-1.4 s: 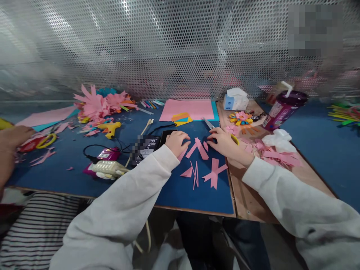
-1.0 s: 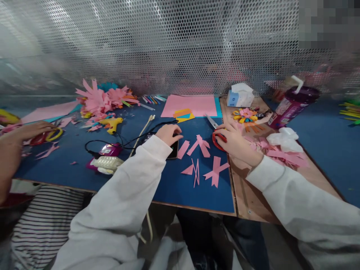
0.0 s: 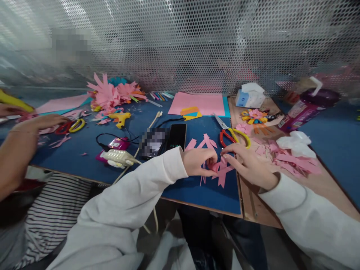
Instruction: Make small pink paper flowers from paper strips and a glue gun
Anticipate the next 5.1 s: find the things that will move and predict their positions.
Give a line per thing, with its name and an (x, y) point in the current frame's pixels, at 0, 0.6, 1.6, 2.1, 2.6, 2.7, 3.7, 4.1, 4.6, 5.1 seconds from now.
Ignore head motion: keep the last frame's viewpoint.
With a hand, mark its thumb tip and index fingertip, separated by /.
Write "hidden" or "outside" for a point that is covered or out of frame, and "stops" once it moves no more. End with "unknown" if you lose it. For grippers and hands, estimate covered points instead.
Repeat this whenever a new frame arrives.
pink paper triangle: (215, 166) (218, 161) (224, 156) (226, 158) (222, 162) (222, 164) (221, 162) stops
left hand: (217, 176)/(212, 166) (219, 170)/(216, 162) (153, 129)/(155, 125) (225, 163)/(222, 164) (220, 162)/(219, 169) (221, 162)/(218, 170) (218, 160)/(216, 168) (219, 160)/(217, 169) (217, 159)/(224, 161) (218, 159)/(226, 157)
right hand: (224, 156)/(222, 155) (220, 162)/(217, 153) (225, 154)/(223, 145) (228, 157)/(223, 149) (227, 165)/(218, 156) (227, 167)/(218, 159) (223, 168)/(217, 158) (221, 165)/(216, 153) (219, 165)/(215, 151) (218, 164)/(215, 149)

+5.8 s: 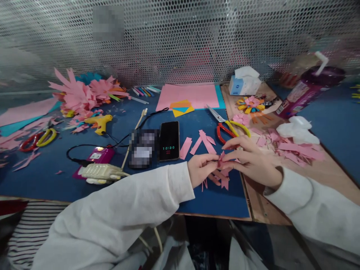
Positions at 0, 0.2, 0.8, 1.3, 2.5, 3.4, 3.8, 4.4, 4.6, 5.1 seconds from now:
left hand: (223, 163)/(228, 162) (227, 164)/(228, 159) (226, 161)/(221, 161) (228, 160)/(220, 164) (226, 162)/(219, 165) (225, 160)/(220, 162) (224, 161)/(219, 163) stops
right hand: (225, 163)/(222, 163) (223, 162)/(223, 161) (223, 157)/(223, 158) (225, 155)/(225, 155) (224, 155)/(223, 157) (220, 155)/(218, 149) (220, 156)/(221, 159) (220, 155)/(222, 158) (221, 155)/(223, 158) (223, 152)/(228, 157)

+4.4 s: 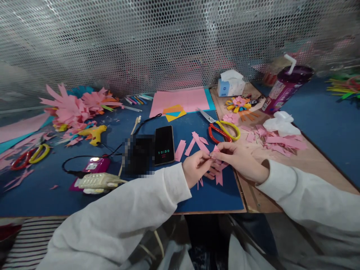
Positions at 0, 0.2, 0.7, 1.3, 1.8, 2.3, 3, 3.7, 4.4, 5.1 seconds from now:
right hand: (211, 154)/(214, 156) (212, 153)/(215, 156) (213, 151)/(219, 155) (213, 151)/(218, 156) (213, 151)/(218, 156) (214, 151)/(219, 156) (211, 155)/(215, 159) (213, 153)/(216, 161) (213, 153)/(219, 161) (213, 153)/(221, 164)

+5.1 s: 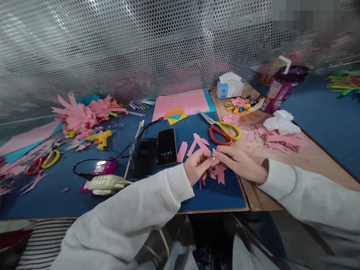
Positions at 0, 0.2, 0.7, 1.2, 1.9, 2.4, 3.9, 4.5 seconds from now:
left hand: (218, 157)/(210, 160) (214, 153)/(209, 157) (215, 154)/(209, 159) (217, 157)/(212, 163) (216, 156)/(208, 154) (210, 152)/(209, 152) (207, 149)/(208, 151) (210, 151)/(207, 153)
right hand: (214, 153)/(222, 163) (213, 156)/(218, 162) (214, 156)/(215, 158) (215, 159)/(211, 157) (216, 151)/(215, 151) (217, 149)/(218, 153) (214, 150)/(217, 155) (212, 151)/(215, 157)

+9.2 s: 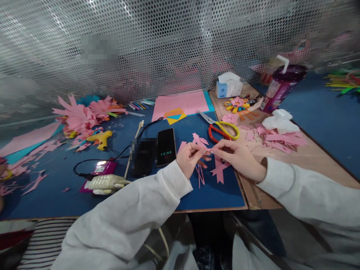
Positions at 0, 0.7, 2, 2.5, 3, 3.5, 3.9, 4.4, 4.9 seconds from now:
left hand: (209, 149)/(202, 150) (210, 150)/(205, 151) (211, 151)/(207, 153) (211, 151)/(207, 152) (212, 153)/(207, 154) (211, 153)/(208, 156) (212, 153)/(209, 156) (207, 146)/(205, 151) (208, 147)/(205, 153)
right hand: (212, 150)/(213, 154) (212, 151)/(212, 155) (211, 152)/(212, 158) (211, 151)/(211, 158) (211, 152)/(213, 159) (212, 153)/(214, 159) (212, 153)/(215, 159) (214, 148)/(212, 149) (214, 144)/(212, 139)

